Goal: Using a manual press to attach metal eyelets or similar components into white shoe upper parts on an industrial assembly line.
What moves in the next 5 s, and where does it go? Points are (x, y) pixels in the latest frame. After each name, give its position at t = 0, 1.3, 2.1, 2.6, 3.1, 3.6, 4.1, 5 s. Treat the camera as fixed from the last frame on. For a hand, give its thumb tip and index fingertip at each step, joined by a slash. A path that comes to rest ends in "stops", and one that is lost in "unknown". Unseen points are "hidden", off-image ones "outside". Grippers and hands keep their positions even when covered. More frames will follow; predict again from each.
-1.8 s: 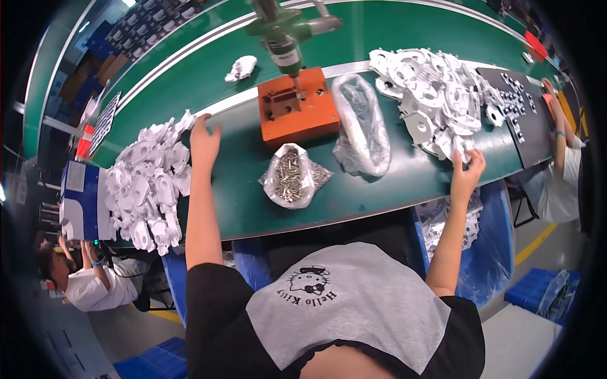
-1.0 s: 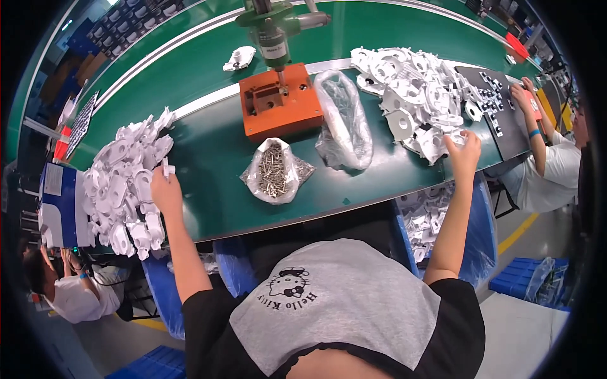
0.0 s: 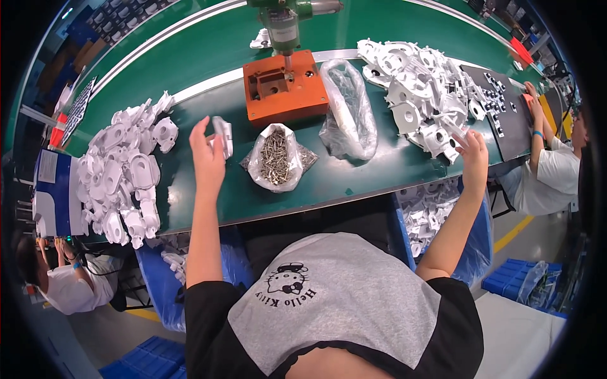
white plastic housing with tube socket: (222, 136) (224, 155) (284, 164) (291, 168) (295, 170) (296, 171) (315, 155) (251, 169)
white plastic cover plate with pegs: (455, 133) (359, 109) (327, 129) (302, 168) (306, 168) (307, 170) (326, 161) (253, 171)
left hand: (216, 138)/(205, 119) (210, 146)/(216, 149) (262, 153)/(275, 151) (274, 159)/(284, 157) (290, 171)/(290, 159) (292, 175)/(291, 158) (302, 197)/(289, 153) (236, 176)/(236, 160)
right hand: (468, 130)/(464, 129) (357, 103)/(368, 110) (339, 138)/(339, 145) (313, 177)/(318, 173) (313, 185)/(318, 182) (314, 181)/(318, 179) (320, 172)/(307, 174) (344, 119)/(344, 105)

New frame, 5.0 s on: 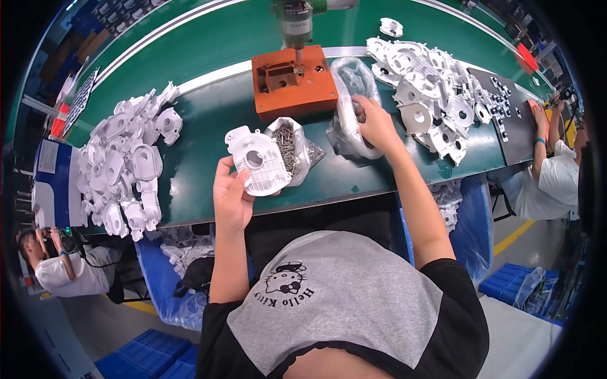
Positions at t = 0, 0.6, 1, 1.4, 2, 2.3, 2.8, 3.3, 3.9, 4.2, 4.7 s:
white plastic housing with tube socket: (258, 162) (261, 166) (261, 165) (258, 162) (273, 76) (290, 71) stops
white plastic cover plate with pegs: (260, 165) (263, 169) (263, 168) (260, 165) (274, 80) (291, 75) (292, 78) (290, 78) (288, 79) (287, 79) (292, 80)
small black washer: hidden hidden hidden (364, 114) (359, 122) (365, 119) (368, 96) (300, 67) stops
left hand: (242, 169)/(243, 153) (246, 171)/(247, 158) (247, 171)/(247, 158) (244, 168)/(244, 155) (256, 92)/(260, 77) (277, 83)/(281, 74) (287, 87)/(282, 83) (288, 86)/(284, 81) unknown
right hand: (352, 115)/(353, 102) (356, 112)/(352, 98) (360, 109)/(355, 94) (360, 115)/(362, 94) (357, 124)/(357, 115) (360, 121)/(361, 111) (372, 97)/(369, 90) (302, 66)/(305, 60) (303, 70)/(303, 65) (303, 78)/(301, 72) (290, 125)/(287, 117)

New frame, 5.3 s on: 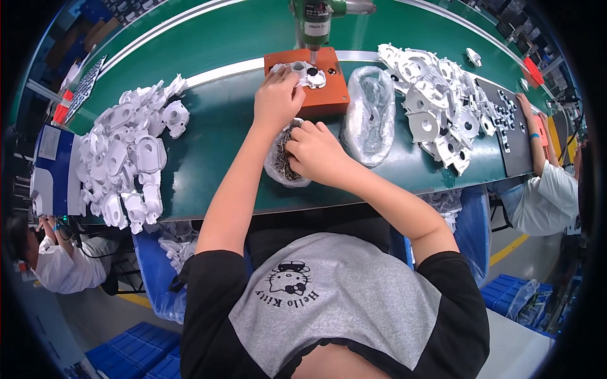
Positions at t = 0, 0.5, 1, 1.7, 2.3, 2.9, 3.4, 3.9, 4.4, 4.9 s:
small metal pin: hidden hidden hidden hidden hidden (291, 139) (293, 141) (293, 141) (304, 138) (329, 66)
right hand: (293, 156)/(293, 151) (294, 153)/(294, 148) (295, 152)/(296, 148) (299, 150)/(287, 143) (300, 144)/(287, 138) (300, 146)/(293, 137) (299, 146)/(296, 138) (296, 147)/(297, 139) (309, 129)/(309, 124) (332, 63)/(334, 61)

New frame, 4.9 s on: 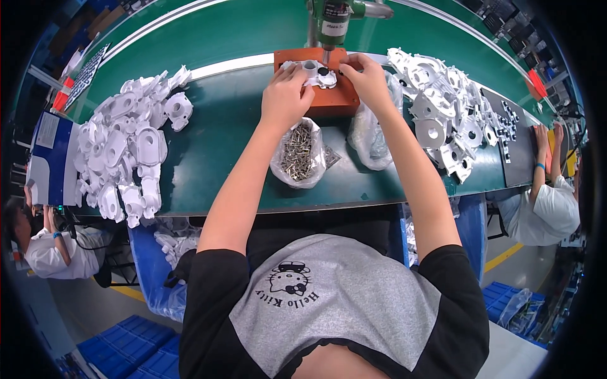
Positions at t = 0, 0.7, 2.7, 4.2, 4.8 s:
white plastic housing with tube socket: (313, 74) (309, 72) (307, 59) (337, 66) (320, 65)
white plastic cover plate with pegs: (317, 80) (313, 78) (311, 65) (337, 71) (321, 72)
small metal pin: (339, 66) (326, 67) hidden hidden hidden
metal press lever: hidden hidden (405, 56) outside outside
left hand: (307, 85)/(303, 73) (308, 85)/(303, 72) (310, 87)/(307, 74) (300, 85)/(296, 65) (307, 74)/(299, 53)
right hand: (342, 64)/(344, 62) (325, 64)/(328, 61) (471, 157)/(456, 166) (476, 159)/(477, 151) (436, 145)/(449, 138)

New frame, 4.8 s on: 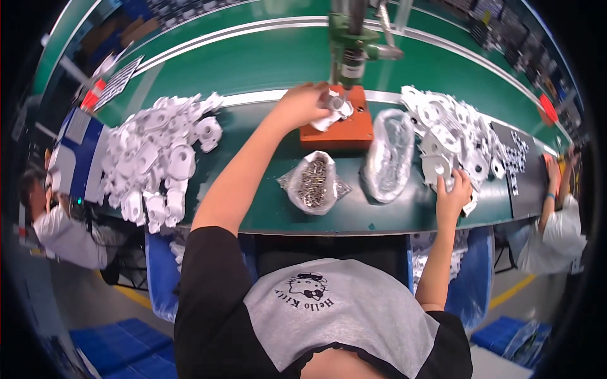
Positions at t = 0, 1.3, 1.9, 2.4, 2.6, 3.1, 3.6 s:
white plastic housing with tube socket: (333, 107) (332, 52) (332, 52) (332, 52) (332, 52) (332, 52) hidden
white plastic cover plate with pegs: (333, 113) (331, 54) (331, 54) (331, 54) (331, 54) (331, 54) hidden
white plastic housing with tube socket: (209, 133) (254, 137) (355, 188) (355, 191) (361, 191) (334, 158) (331, 110)
white plastic cover plate with pegs: (436, 170) (394, 194) (365, 191) (360, 195) (366, 196) (331, 162) (329, 114)
left hand: (325, 111)/(318, 91) (243, 126)/(250, 126) (348, 178)/(351, 172) (345, 182)/(349, 176) (349, 186)/(349, 176) (327, 168)/(317, 154) (321, 120)/(321, 113)
right hand: (442, 178)/(455, 171) (418, 190)/(391, 172) (357, 206)/(374, 173) (345, 214)/(366, 168) (355, 208)/(368, 168) (391, 160)/(390, 146) (381, 157)/(383, 149)

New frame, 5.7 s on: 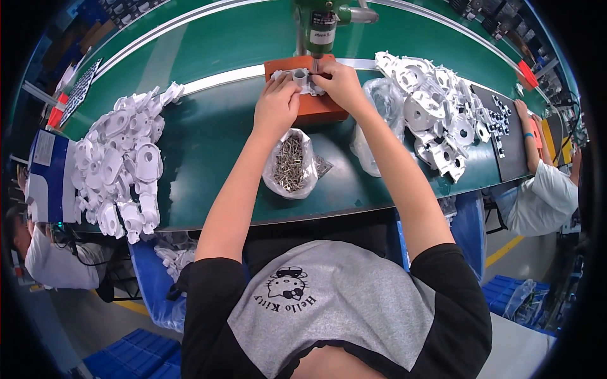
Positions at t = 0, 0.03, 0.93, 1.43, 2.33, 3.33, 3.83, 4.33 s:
small metal pin: hidden hidden hidden hidden (290, 151) (324, 79) (322, 75) (320, 76)
right hand: (315, 77)/(314, 71) (315, 78)/(314, 73) (292, 165)/(289, 159) (289, 165)/(290, 160) (293, 154)/(295, 149) (326, 74)/(326, 78) stops

